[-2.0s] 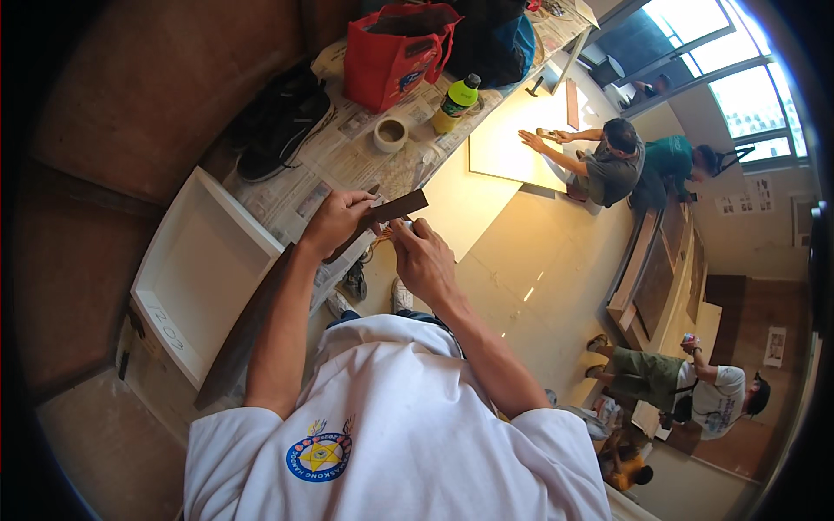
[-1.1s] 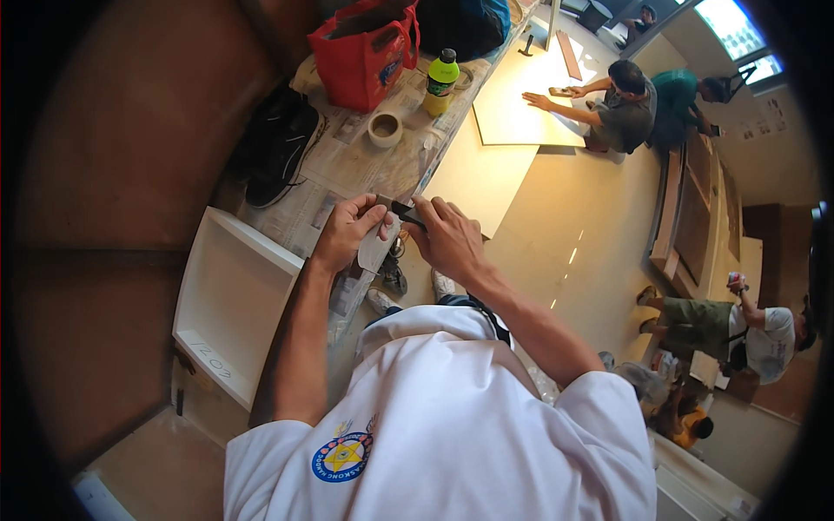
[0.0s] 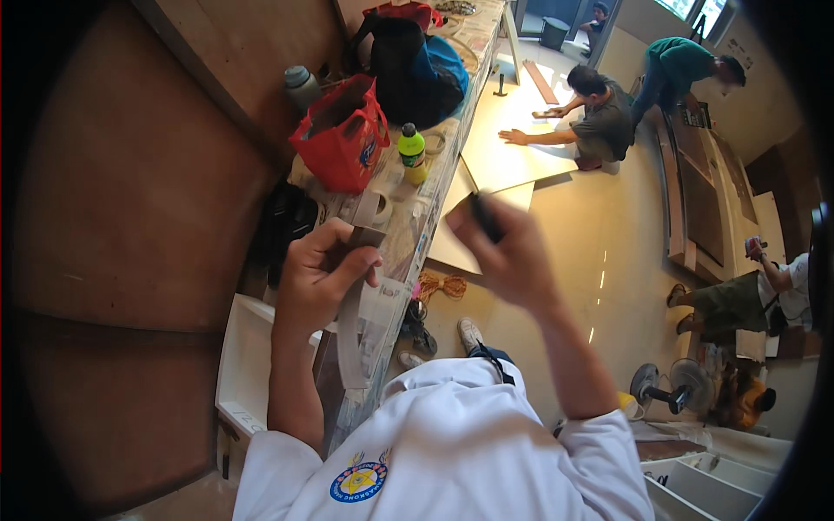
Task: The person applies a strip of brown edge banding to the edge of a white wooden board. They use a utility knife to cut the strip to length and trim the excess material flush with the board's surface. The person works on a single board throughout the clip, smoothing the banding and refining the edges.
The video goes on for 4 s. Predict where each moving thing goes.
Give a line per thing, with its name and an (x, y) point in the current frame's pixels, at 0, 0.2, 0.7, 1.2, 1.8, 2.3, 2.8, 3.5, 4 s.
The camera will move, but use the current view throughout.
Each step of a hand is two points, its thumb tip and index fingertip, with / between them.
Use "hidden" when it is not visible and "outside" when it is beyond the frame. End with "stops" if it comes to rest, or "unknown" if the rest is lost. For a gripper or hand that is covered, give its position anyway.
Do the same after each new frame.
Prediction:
black and yellow utility knife: (485, 218) (441, 235) (435, 236) (417, 233) (504, 208) (482, 241) (412, 264) (364, 297) (371, 320)
coil of brown edge banding: (365, 237) (380, 248) (366, 272) (364, 272) (319, 271) (345, 269) stops
short brown edge banding strip: (348, 326) (361, 329) (386, 277) (375, 304) (437, 230) (429, 261) (373, 294) (337, 330) (341, 336)
left hand: (373, 253)/(371, 253) (395, 261)/(389, 263) (387, 283)/(383, 282) (378, 276)/(373, 278) (360, 257)/(356, 257) (375, 279)/(400, 283) (337, 306)/(344, 300) (316, 331)/(313, 337) (317, 335)/(305, 340)
right hand: (449, 219)/(454, 222) (405, 253)/(409, 244) (415, 253)/(420, 243) (404, 246)/(409, 237) (482, 214)/(484, 213) (454, 248)/(456, 243) (397, 287)/(394, 282) (355, 317)/(364, 307) (354, 328)/(362, 330)

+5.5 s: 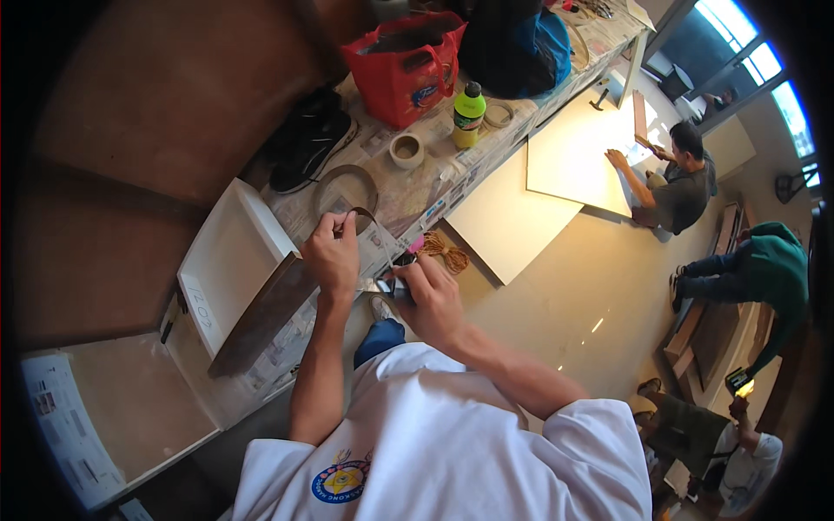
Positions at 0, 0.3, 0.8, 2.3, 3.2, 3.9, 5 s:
black and yellow utility knife: (397, 285) (484, 203) (523, 228) (484, 288) (514, 274) (449, 253) (355, 201)
coil of brown edge banding: (345, 197) (345, 197) (345, 197) (345, 197) (343, 194) (334, 194) (309, 192)
short brown edge banding strip: (369, 219) (422, 213) (444, 230) (457, 259) (483, 241) (410, 218) (332, 173)
left hand: (352, 213)/(345, 220) (380, 241)/(373, 236) (387, 224)/(380, 202) (372, 220)/(373, 204) (357, 203)/(359, 197) (286, 155)/(290, 157) (319, 193)/(306, 177)
right hand: (410, 292)/(401, 273) (459, 203)/(476, 211) (486, 220)/(494, 209) (463, 280)/(465, 283) (491, 280)/(493, 277) (421, 257)/(423, 252) (341, 206)/(350, 200)

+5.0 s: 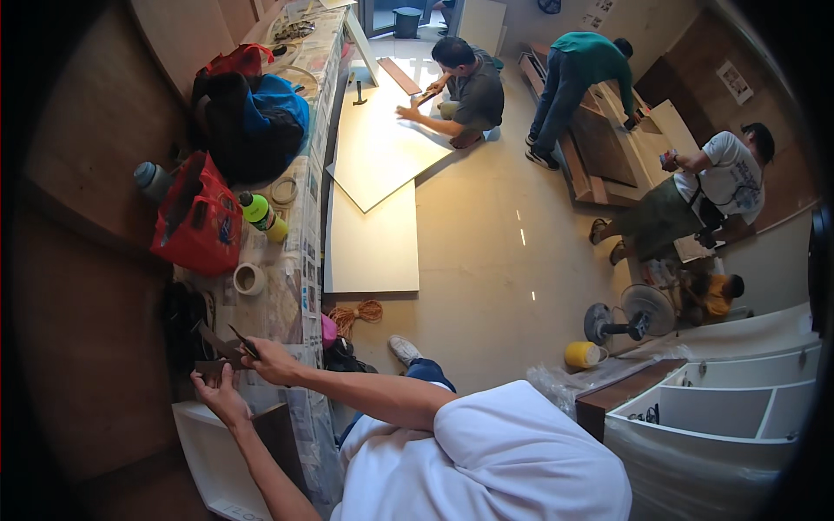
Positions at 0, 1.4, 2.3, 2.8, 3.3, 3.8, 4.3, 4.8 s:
black and yellow utility knife: (250, 348) (258, 337) (249, 345) (234, 348) (257, 339) (272, 324) (269, 281) (245, 305)
coil of brown edge banding: (216, 371) (242, 352) (238, 363) (213, 364) (257, 379) (262, 368) stops
short brown edge banding strip: (219, 344) (214, 327) (208, 340) (219, 332) (228, 326) (242, 314) (222, 273) (202, 315)
left hand: (225, 365)/(208, 363) (170, 359)/(156, 363) (152, 384)/(135, 393) (150, 388)/(140, 403) (151, 328)/(146, 318) (165, 311)/(158, 299) (168, 307)/(163, 298) (171, 314)/(168, 296)
right hand: (245, 360)/(247, 350) (258, 343)/(250, 331) (246, 351)/(240, 343) (250, 346)/(238, 343) (252, 348)/(251, 344) (265, 333)/(267, 325) (252, 298)/(251, 292) (235, 326)/(236, 319)

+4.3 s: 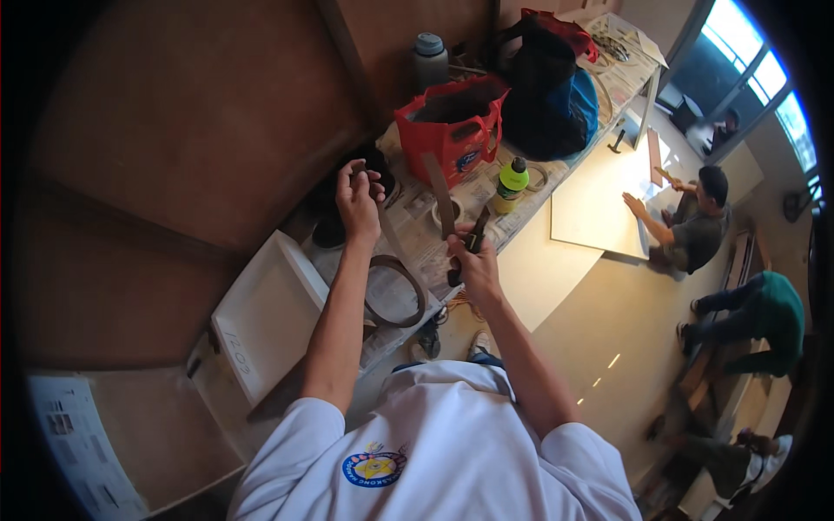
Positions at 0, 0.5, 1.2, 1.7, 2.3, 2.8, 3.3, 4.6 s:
black and yellow utility knife: (473, 241) (432, 235) (429, 240) (423, 245) (421, 244) (415, 246) (393, 238) (377, 231)
short brown edge banding strip: (440, 195) (389, 207) (390, 215) (385, 217) (384, 223) (384, 232) (362, 226) (338, 216)
left hand: (364, 171)/(365, 160) (362, 180)/(371, 163) (358, 185)/(362, 169) (354, 178)/(362, 165) (367, 179)/(363, 165) (365, 181)/(360, 169) (347, 196)/(347, 183) (316, 189)/(307, 180)
right hand: (447, 240)/(450, 233) (408, 242)/(413, 236) (408, 247)/(412, 251) (401, 250)/(407, 253) (399, 254)/(404, 251) (399, 255)/(403, 252) (381, 249)/(389, 247) (365, 244)/(371, 238)

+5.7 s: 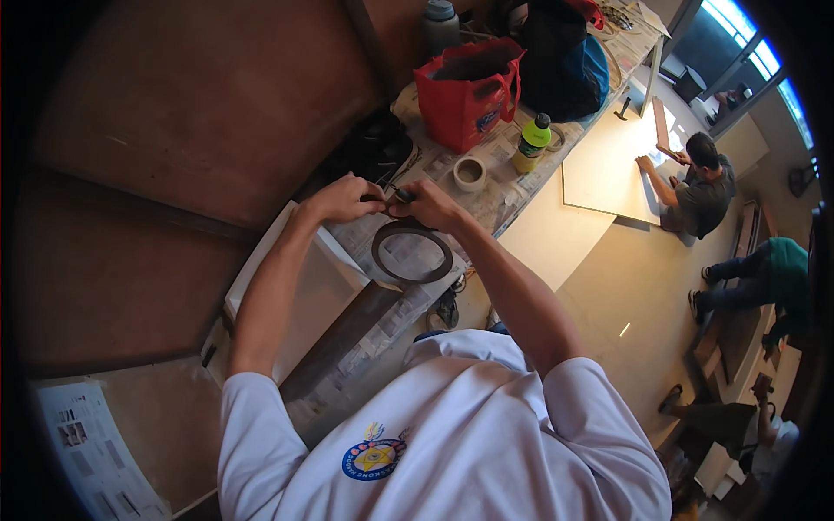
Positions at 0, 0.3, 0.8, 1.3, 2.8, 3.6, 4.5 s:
black and yellow utility knife: (404, 195) (394, 203) (433, 224) (430, 221) (407, 257) (404, 246) (402, 240)
coil of brown edge banding: (412, 253) (413, 257) (409, 257) (402, 232) (380, 258) (386, 239) (385, 237)
short brown edge banding strip: (383, 201) (388, 210) (397, 227) (398, 238) hidden (422, 217) (427, 217)
left hand: (379, 210)/(379, 207) (379, 226)/(379, 229) (375, 229)/(366, 236) (377, 249)/(373, 257) (383, 246)/(385, 264) (384, 235)/(385, 251) (382, 229)/(386, 244)
right hand: (391, 213)/(392, 208) (384, 223)/(387, 210) (426, 244)/(424, 223) (429, 234)/(428, 211) (408, 271)/(420, 270) (406, 260)/(418, 259) (404, 256)/(416, 257)

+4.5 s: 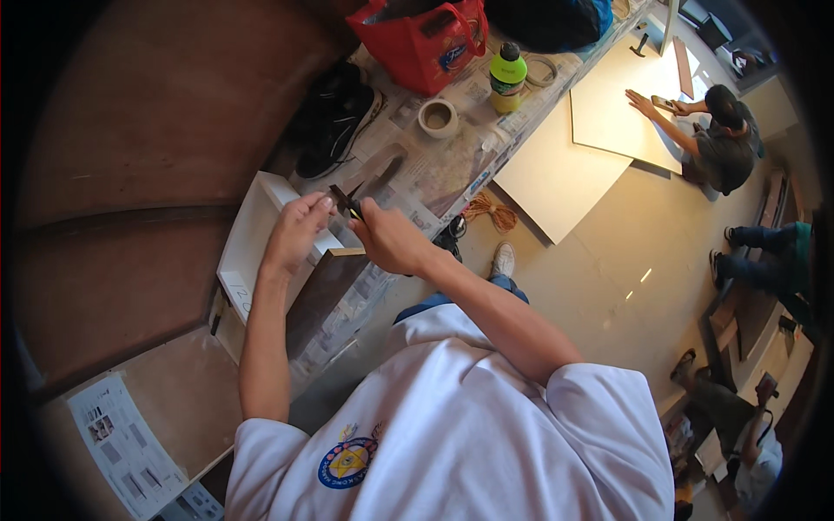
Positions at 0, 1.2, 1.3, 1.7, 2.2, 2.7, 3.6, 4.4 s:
black and yellow utility knife: (351, 207) (389, 207) (386, 202) (363, 196) (361, 191) (374, 171) (395, 156) (409, 197)
coil of brown edge banding: (334, 206) (333, 219) (334, 221) (342, 228) (341, 210) (351, 198) (361, 195) (378, 172)
short brown edge banding strip: (379, 178) (364, 194) (361, 200) hidden hidden hidden hidden hidden
left hand: (328, 199)/(336, 213) (330, 216)/(333, 227) (333, 218)/(336, 229) (340, 225)/(344, 234) (343, 210)/(344, 206) (347, 202)/(348, 203) (364, 194)/(373, 197) (353, 168)/(356, 177)
right hand: (352, 225)/(369, 223) (379, 228)/(392, 218) (374, 219)/(385, 208) (360, 220)/(358, 210) (360, 208)/(370, 198) (369, 196)/(375, 187) (368, 187)/(370, 175) (413, 211)/(426, 200)

